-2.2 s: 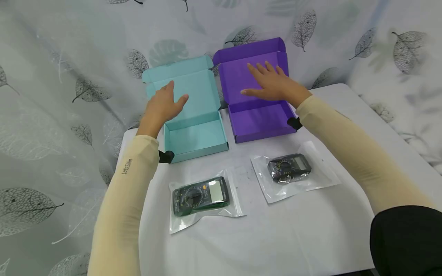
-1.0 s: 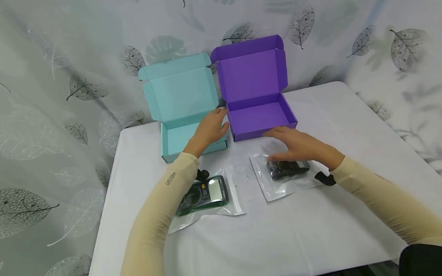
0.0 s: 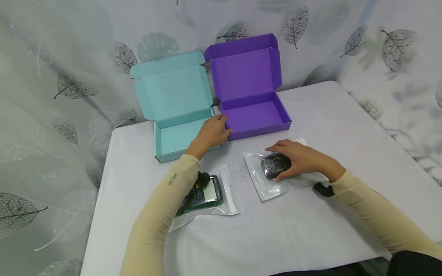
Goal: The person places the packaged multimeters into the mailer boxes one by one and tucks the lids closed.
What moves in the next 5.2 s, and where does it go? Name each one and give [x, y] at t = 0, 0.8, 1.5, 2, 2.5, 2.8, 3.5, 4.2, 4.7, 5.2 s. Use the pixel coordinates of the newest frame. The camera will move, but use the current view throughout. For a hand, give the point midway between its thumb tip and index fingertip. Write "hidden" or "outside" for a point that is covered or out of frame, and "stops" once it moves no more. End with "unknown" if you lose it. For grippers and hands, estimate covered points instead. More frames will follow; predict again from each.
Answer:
black multimeter in clear bag: [280, 164] [281, 165] [282, 165] [281, 164] [280, 162] [280, 164] [277, 157] [273, 133] [269, 126] [264, 121]
right hand: [274, 165] [275, 167] [276, 167] [275, 164] [274, 162] [277, 164] [275, 157] [269, 135] [265, 128] [260, 123]

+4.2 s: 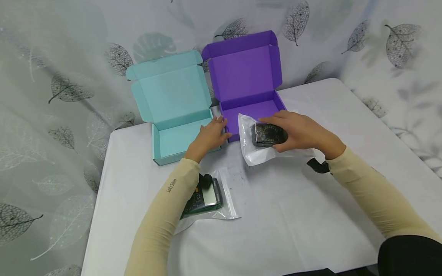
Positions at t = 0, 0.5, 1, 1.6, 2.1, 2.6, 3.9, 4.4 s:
black multimeter in clear bag: [274, 134] [268, 127] [264, 122] [257, 113] [252, 109] stops
right hand: [269, 136] [265, 130] [259, 124] [253, 115] [248, 110] stops

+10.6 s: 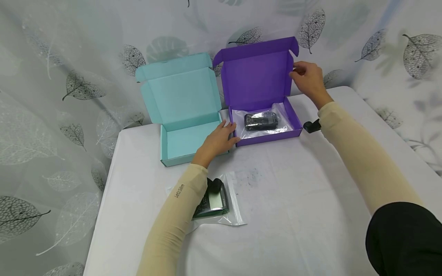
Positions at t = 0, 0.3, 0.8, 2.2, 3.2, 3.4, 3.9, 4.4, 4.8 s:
purple mailer box: [258, 95] [259, 97] [259, 98] [261, 101] [264, 102] [263, 102] [263, 103] stops
right hand: [293, 67] [294, 68] [296, 71] [303, 72] [304, 75] [304, 76] [304, 78] [304, 82] [305, 85]

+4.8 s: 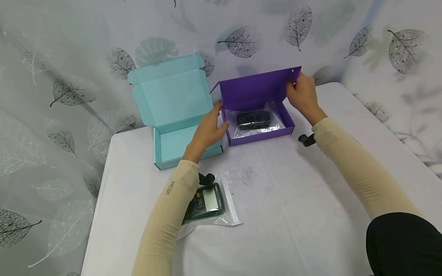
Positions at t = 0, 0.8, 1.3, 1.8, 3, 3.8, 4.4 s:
purple mailer box: [254, 104] [255, 107] [256, 107] [257, 108] [258, 110] [259, 113] [258, 115]
left hand: [227, 110] [219, 95] [226, 96] [227, 98] [224, 108] [223, 114] [225, 119]
right hand: [294, 83] [295, 88] [298, 91] [294, 91] [294, 100] [299, 93] [302, 99]

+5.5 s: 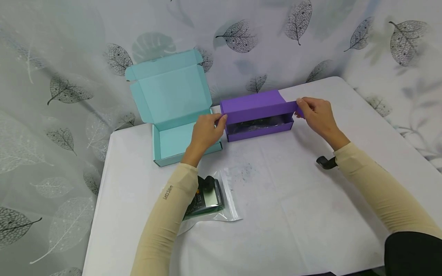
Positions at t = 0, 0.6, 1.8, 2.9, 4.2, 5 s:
left hand: [226, 123] [225, 127] [226, 133] [228, 133] [232, 141] [232, 140]
right hand: [299, 104] [299, 109] [297, 116] [298, 115] [296, 121] [296, 124]

